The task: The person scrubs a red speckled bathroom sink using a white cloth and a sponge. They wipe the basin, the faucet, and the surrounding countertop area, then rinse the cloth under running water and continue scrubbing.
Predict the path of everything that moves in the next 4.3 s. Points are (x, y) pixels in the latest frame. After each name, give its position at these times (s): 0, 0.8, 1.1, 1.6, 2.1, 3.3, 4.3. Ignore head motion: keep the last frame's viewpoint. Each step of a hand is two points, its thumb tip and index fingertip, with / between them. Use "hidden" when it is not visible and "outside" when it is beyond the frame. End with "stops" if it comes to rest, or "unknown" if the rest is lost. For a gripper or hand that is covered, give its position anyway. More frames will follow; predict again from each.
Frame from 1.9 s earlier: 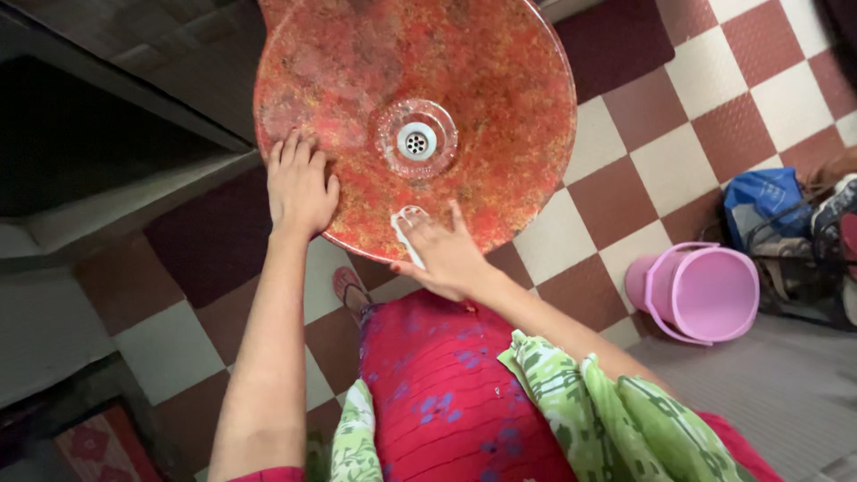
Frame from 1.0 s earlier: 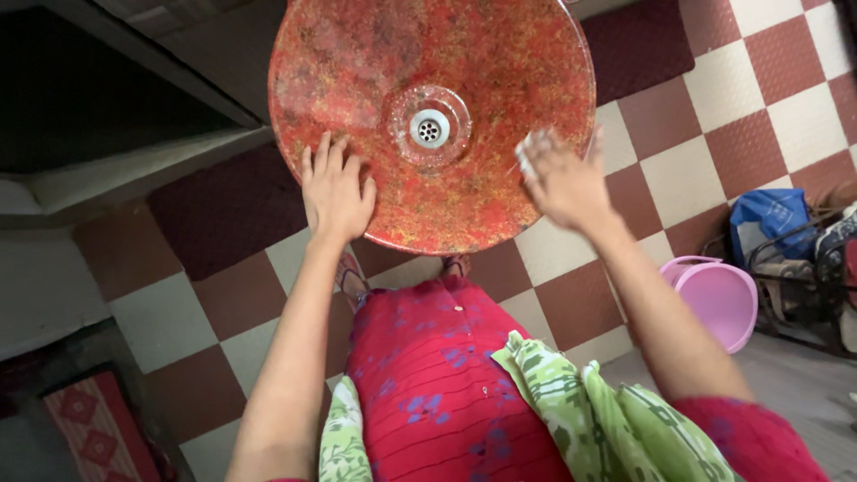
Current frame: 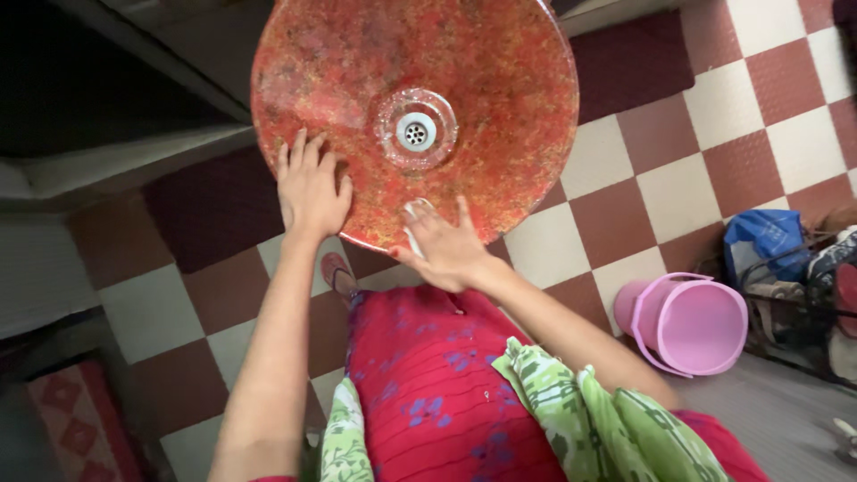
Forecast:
small white cloth: (415, 225) (457, 172) (472, 154) (500, 120) (538, 132) hidden hidden
right hand: (397, 252)/(408, 211) (458, 188)/(456, 179) (437, 176)/(456, 149) (457, 158)/(483, 115) (501, 158)/(525, 119) (422, 238)/(424, 208) (433, 191)/(447, 160)

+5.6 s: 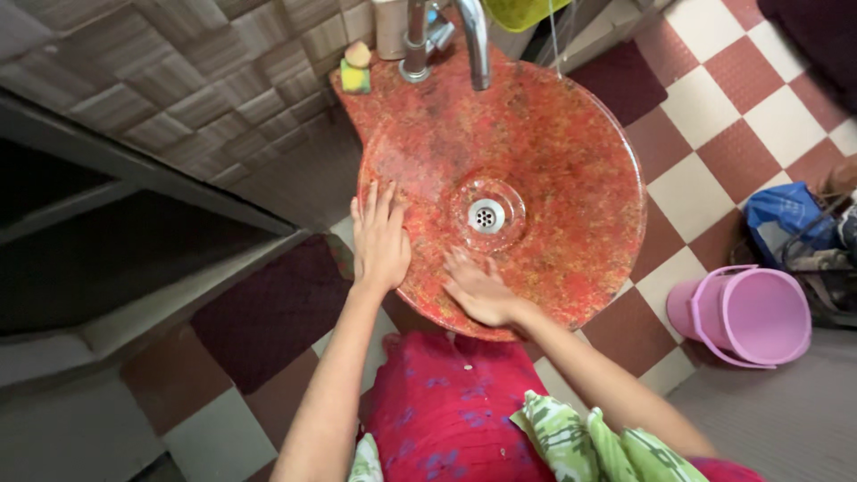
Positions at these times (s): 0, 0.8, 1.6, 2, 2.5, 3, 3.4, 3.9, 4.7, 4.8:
small white cloth: hidden hidden (360, 141) (385, 152) (466, 77) (399, 129) (391, 139) (436, 135) (507, 128) (512, 84)
left hand: (403, 233)/(403, 204) (388, 254)/(362, 221) (398, 246)/(369, 209) (396, 241)/(371, 200) (392, 239)/(369, 198) (391, 238)/(370, 199) (391, 238)/(371, 199) (396, 241)/(377, 199) (402, 246)/(380, 209) (406, 246)/(381, 213)
right hand: (447, 283)/(449, 253) (484, 298)/(464, 271) (371, 172)/(344, 144) (374, 193)/(346, 161) (438, 116)/(425, 74) (389, 174)/(365, 137) (397, 172)/(374, 143) (454, 94)/(467, 44) (506, 175)/(497, 132) (502, 141)/(501, 89)

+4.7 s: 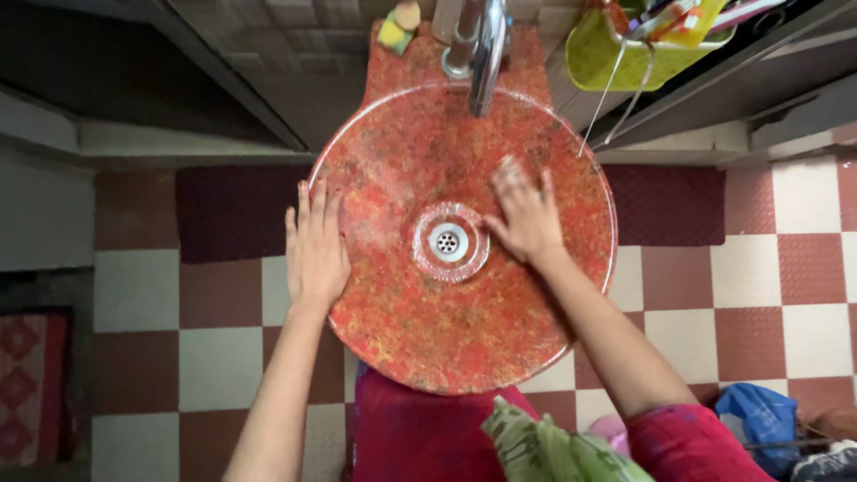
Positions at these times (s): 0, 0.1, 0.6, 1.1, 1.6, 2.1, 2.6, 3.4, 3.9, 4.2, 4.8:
small white cloth: (508, 174) (532, 135) (388, 172) (382, 279) (443, 313) (481, 300) (428, 229) (460, 310) (471, 297) (373, 340) (484, 339)
left hand: (338, 235)/(333, 189) (342, 238)/(333, 194) (355, 230)/(336, 182) (361, 241)/(340, 195) (357, 262)/(341, 222) (359, 273)/(346, 236) (361, 278)/(346, 240) (357, 281)/(344, 248) (359, 285)/(346, 252) (356, 286)/(344, 257) (376, 316)/(365, 297)
right hand: (483, 218)/(497, 172) (494, 184)/(520, 134) (382, 210)/(389, 164) (380, 297)/(386, 258) (462, 342)/(443, 307) (479, 327)/(479, 290) (416, 265)/(434, 219) (451, 328)/(462, 293) (489, 311)/(479, 294) (374, 375)/(369, 320) (474, 373)/(485, 324)

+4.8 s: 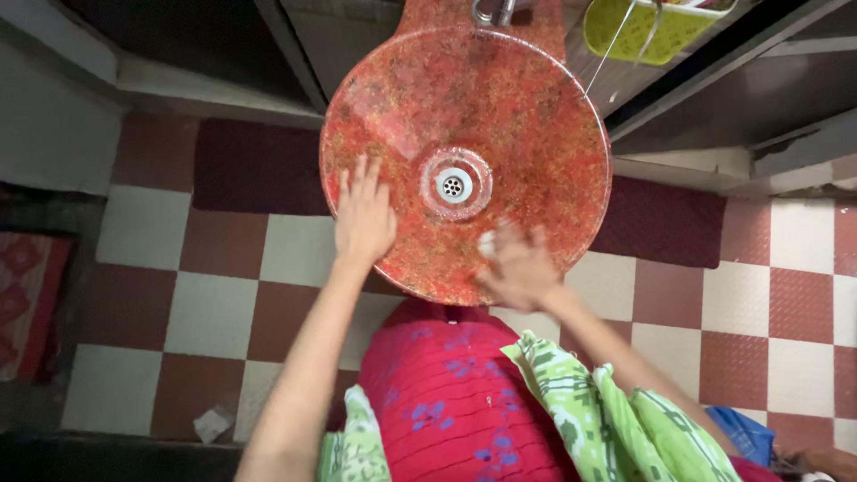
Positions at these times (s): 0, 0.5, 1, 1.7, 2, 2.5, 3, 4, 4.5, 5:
small white cloth: (489, 245) (459, 229) (517, 194) (511, 187) (504, 190) (493, 196) (475, 205) (599, 97) (583, 126) (591, 166)
left hand: (390, 209)/(381, 191) (425, 219)/(417, 199) (428, 215)/(423, 202) (428, 207)/(423, 193) (428, 208)/(421, 191) (429, 207)/(420, 189) (429, 206)/(421, 187) (452, 211)/(426, 190) (452, 217)/(424, 195) (450, 229)/(425, 207)
right hand: (477, 273)/(490, 235) (465, 260)/(458, 226) (510, 206)/(509, 199) (505, 203)/(504, 192) (496, 206)/(498, 193) (484, 213)/(486, 198) (480, 230)/(477, 206) (578, 148)/(582, 103) (581, 166)/(567, 132) (593, 220)/(569, 184)

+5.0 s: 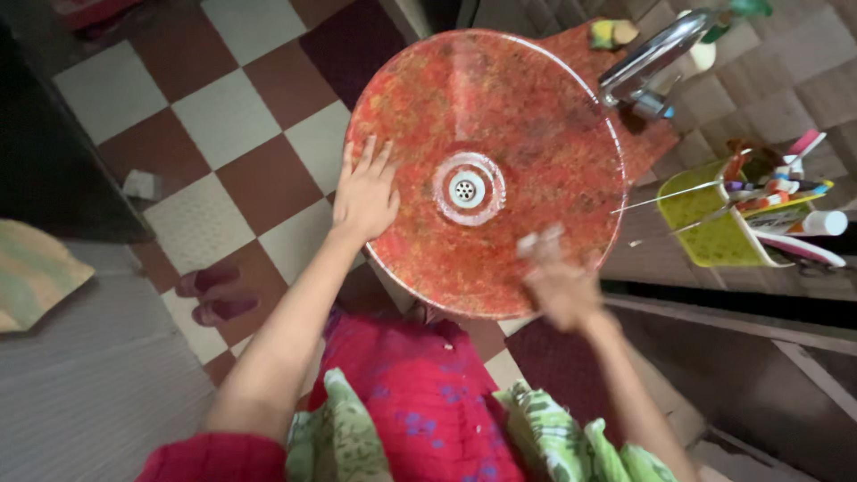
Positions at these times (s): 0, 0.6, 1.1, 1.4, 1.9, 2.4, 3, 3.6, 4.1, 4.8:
small white cloth: (538, 242) (558, 230) (543, 233) (418, 223) (407, 126) (380, 147) (423, 208) hidden hidden (509, 264)
left hand: (395, 192)/(393, 159) (393, 196)/(388, 167) (392, 198)/(386, 171) (388, 197)/(384, 167) (334, 118)/(357, 84) (362, 97)/(382, 80) (365, 100)/(379, 88) (365, 109)/(380, 91) (367, 110)/(383, 92) (362, 114)/(376, 94)
right hand: (504, 283)/(513, 243) (513, 262)/(533, 226) (515, 267)/(528, 232) (404, 256)/(415, 224) (381, 134)/(407, 120) (356, 152)/(384, 146) (393, 193)/(443, 195) (384, 247)/(394, 251) (355, 202)/(395, 193) (440, 255)/(503, 261)

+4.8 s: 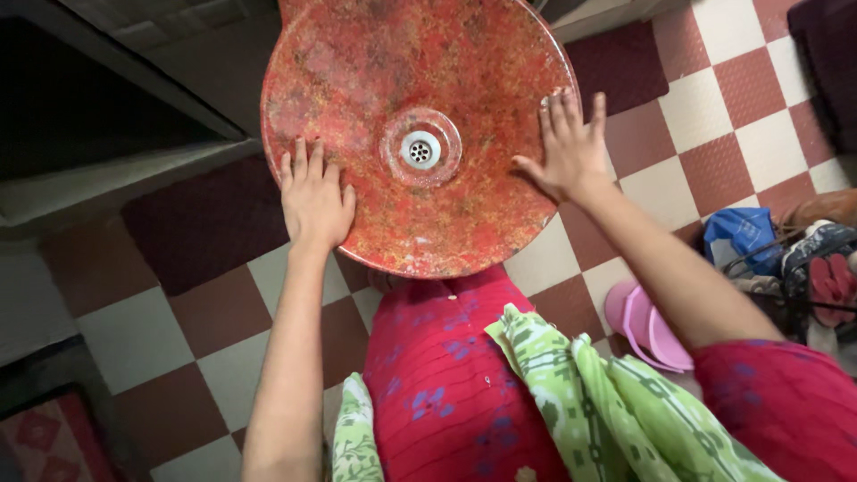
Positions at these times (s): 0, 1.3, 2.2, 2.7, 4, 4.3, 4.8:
small white cloth: (552, 102) (513, 193) (428, 256) (387, 271) (507, 119) (504, 192) (356, 207)
left hand: (350, 188)/(333, 167) (336, 190)/(322, 173) (329, 193)/(312, 171) (334, 193)/(315, 170) (332, 184)/(307, 159) (327, 174)/(304, 152) (311, 150)/(276, 126)
right hand: (512, 166)/(543, 107) (486, 218)/(495, 207) (390, 233)/(387, 221) (349, 239)/(338, 207) (481, 79)/(467, 42) (466, 192)/(446, 162) (312, 179)/(296, 141)

